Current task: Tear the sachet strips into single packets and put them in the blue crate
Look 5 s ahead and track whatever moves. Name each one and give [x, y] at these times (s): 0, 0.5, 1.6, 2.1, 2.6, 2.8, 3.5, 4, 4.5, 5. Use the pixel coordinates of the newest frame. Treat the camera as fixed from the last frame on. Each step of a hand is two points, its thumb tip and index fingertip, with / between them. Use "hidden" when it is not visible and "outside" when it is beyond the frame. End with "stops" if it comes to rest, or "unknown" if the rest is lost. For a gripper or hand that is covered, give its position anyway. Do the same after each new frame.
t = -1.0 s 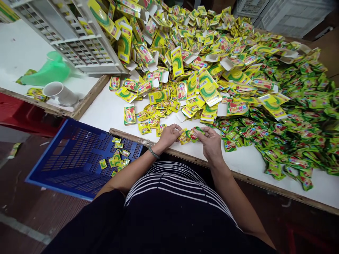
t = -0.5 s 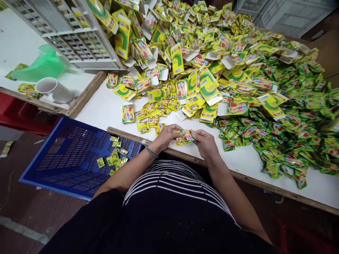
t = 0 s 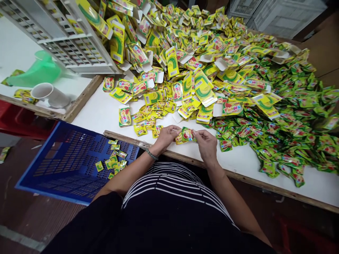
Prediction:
bunch of green and yellow sachets: [185, 135] [184, 134] [196, 132] [190, 133] [192, 136] [206, 129] [199, 128] [194, 131] [188, 134] hidden
small yellow printed carton: hidden hidden hidden hidden [177, 137] [182, 141] [185, 145] [185, 144] [183, 145] [182, 145]
left hand: [186, 131]/[182, 131] [188, 134]/[182, 128] [179, 106]/[173, 100] [179, 107]/[188, 104] [188, 126]/[182, 125] [192, 140]/[182, 136] [192, 141]/[189, 140] [192, 141]/[191, 140] [193, 141]/[190, 138] [188, 141]/[184, 134]
right hand: [193, 131]/[194, 136] [192, 135]/[194, 140] [195, 131]/[195, 129] [190, 133]/[190, 132] [190, 137]/[191, 135] [202, 128]/[204, 125] [197, 127]/[203, 131] [193, 130]/[195, 134] [189, 133]/[186, 129] [185, 136]/[185, 138]

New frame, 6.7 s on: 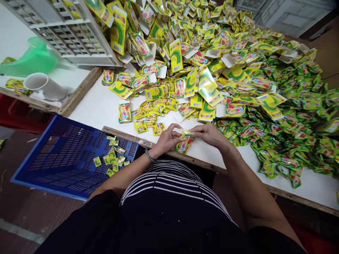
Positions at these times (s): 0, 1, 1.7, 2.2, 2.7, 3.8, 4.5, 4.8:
small yellow printed carton: [184, 144] [186, 143] [128, 131] hidden hidden hidden hidden hidden
left hand: [187, 141]/[180, 130] [187, 140]/[186, 133] [133, 123]/[131, 120] [151, 127]/[150, 126] [151, 126]/[149, 114] unknown
right hand: [189, 135]/[186, 135] [195, 139]/[197, 129] [188, 120]/[179, 110] [177, 115]/[174, 115] [157, 119]/[159, 119] [210, 129]/[209, 128] [195, 129]/[193, 128] [183, 133]/[182, 136]

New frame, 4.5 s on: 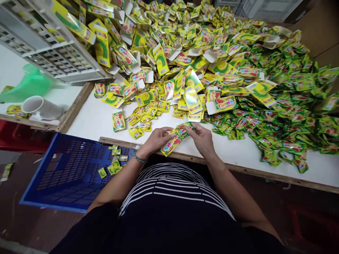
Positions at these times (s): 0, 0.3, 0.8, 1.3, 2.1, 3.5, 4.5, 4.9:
small yellow printed carton: hidden hidden hidden hidden hidden [145, 126] [162, 135] [168, 139]
small yellow sachets: hidden hidden hidden hidden hidden hidden [183, 123] [190, 130]
left hand: [179, 136]/[177, 133] [176, 140]/[175, 134] [174, 137]/[171, 130] [168, 131]/[166, 128] [169, 135]/[167, 130] [150, 131]/[143, 122] [166, 131]/[164, 125] [174, 136]/[173, 129]
right hand: [188, 128]/[187, 128] [177, 134]/[178, 136] [174, 130]/[169, 130] [170, 134]/[170, 129] [175, 137]/[172, 136] [161, 118]/[154, 110] [179, 125]/[182, 122] [187, 132]/[187, 128]

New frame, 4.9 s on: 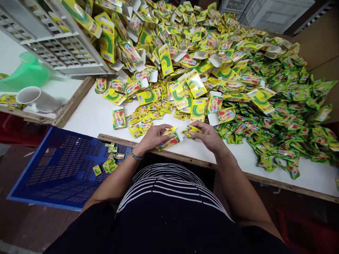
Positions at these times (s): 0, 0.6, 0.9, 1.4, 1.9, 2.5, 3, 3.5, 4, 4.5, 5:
small yellow printed carton: [168, 140] [175, 144] [182, 141] [176, 144] [167, 145] [168, 143] [168, 143] [162, 141] [163, 143] [166, 145] [166, 145]
small yellow sachets: [191, 131] [183, 133] hidden hidden hidden hidden hidden hidden hidden hidden hidden
green sachet: hidden hidden hidden [204, 135] [192, 134] [176, 132] hidden hidden hidden hidden hidden
left hand: [175, 137]/[174, 130] [186, 140]/[182, 134] [191, 139]/[184, 134] [184, 140]/[180, 134] [175, 141]/[174, 136] [177, 138]/[174, 131] [174, 135]/[172, 125] [168, 131]/[164, 127] [168, 135]/[162, 127] [170, 137]/[168, 130] [169, 138]/[168, 131]
right hand: [188, 133]/[188, 130] [186, 137]/[186, 130] [221, 135]/[222, 128] [204, 134]/[201, 135] unknown

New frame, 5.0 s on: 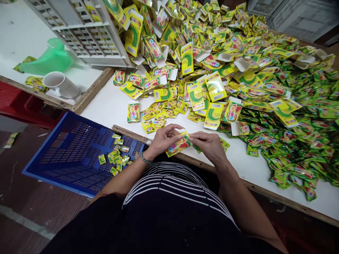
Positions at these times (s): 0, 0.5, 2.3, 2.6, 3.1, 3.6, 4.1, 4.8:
bunch of green and yellow sachets: hidden hidden [193, 140] [198, 140] [207, 137] [215, 135] [208, 121] [192, 122]
small yellow printed carton: hidden hidden hidden hidden hidden [185, 115] [178, 129] [181, 140]
small yellow printed carton: hidden hidden hidden hidden hidden [200, 115] [199, 139] [199, 139]
left hand: [185, 137]/[183, 130] [186, 135]/[185, 129] [190, 145]/[190, 139] [196, 142]/[198, 134] [190, 97]/[202, 92] [186, 113]/[187, 110] [178, 124]/[179, 117] [181, 135]/[184, 129]
right hand: [188, 139]/[186, 136] [192, 141]/[184, 138] [194, 139]/[196, 134] [198, 140]/[199, 135] unknown

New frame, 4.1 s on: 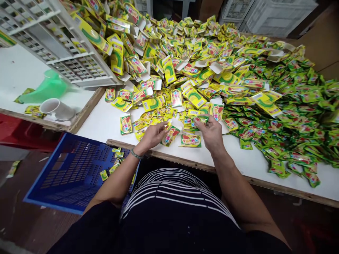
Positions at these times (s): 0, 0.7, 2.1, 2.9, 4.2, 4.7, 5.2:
bunch of green and yellow sachets: [195, 123] [180, 127] [168, 138] hidden hidden hidden hidden
small yellow printed carton: [169, 135] [173, 145] [167, 147] [169, 147] [171, 146] [170, 146] [149, 145]
left hand: [168, 130]/[169, 124] [172, 140]/[175, 135] [169, 143]/[167, 135] [170, 144]/[164, 133] [171, 145]/[170, 138] [171, 145]/[170, 137] [148, 144]/[150, 139]
right hand: [195, 121]/[196, 117] [175, 125]/[177, 124] [173, 139]/[173, 136] [170, 136]/[172, 136] [175, 141]/[182, 141] [174, 141]/[174, 138] [183, 141]/[182, 134]

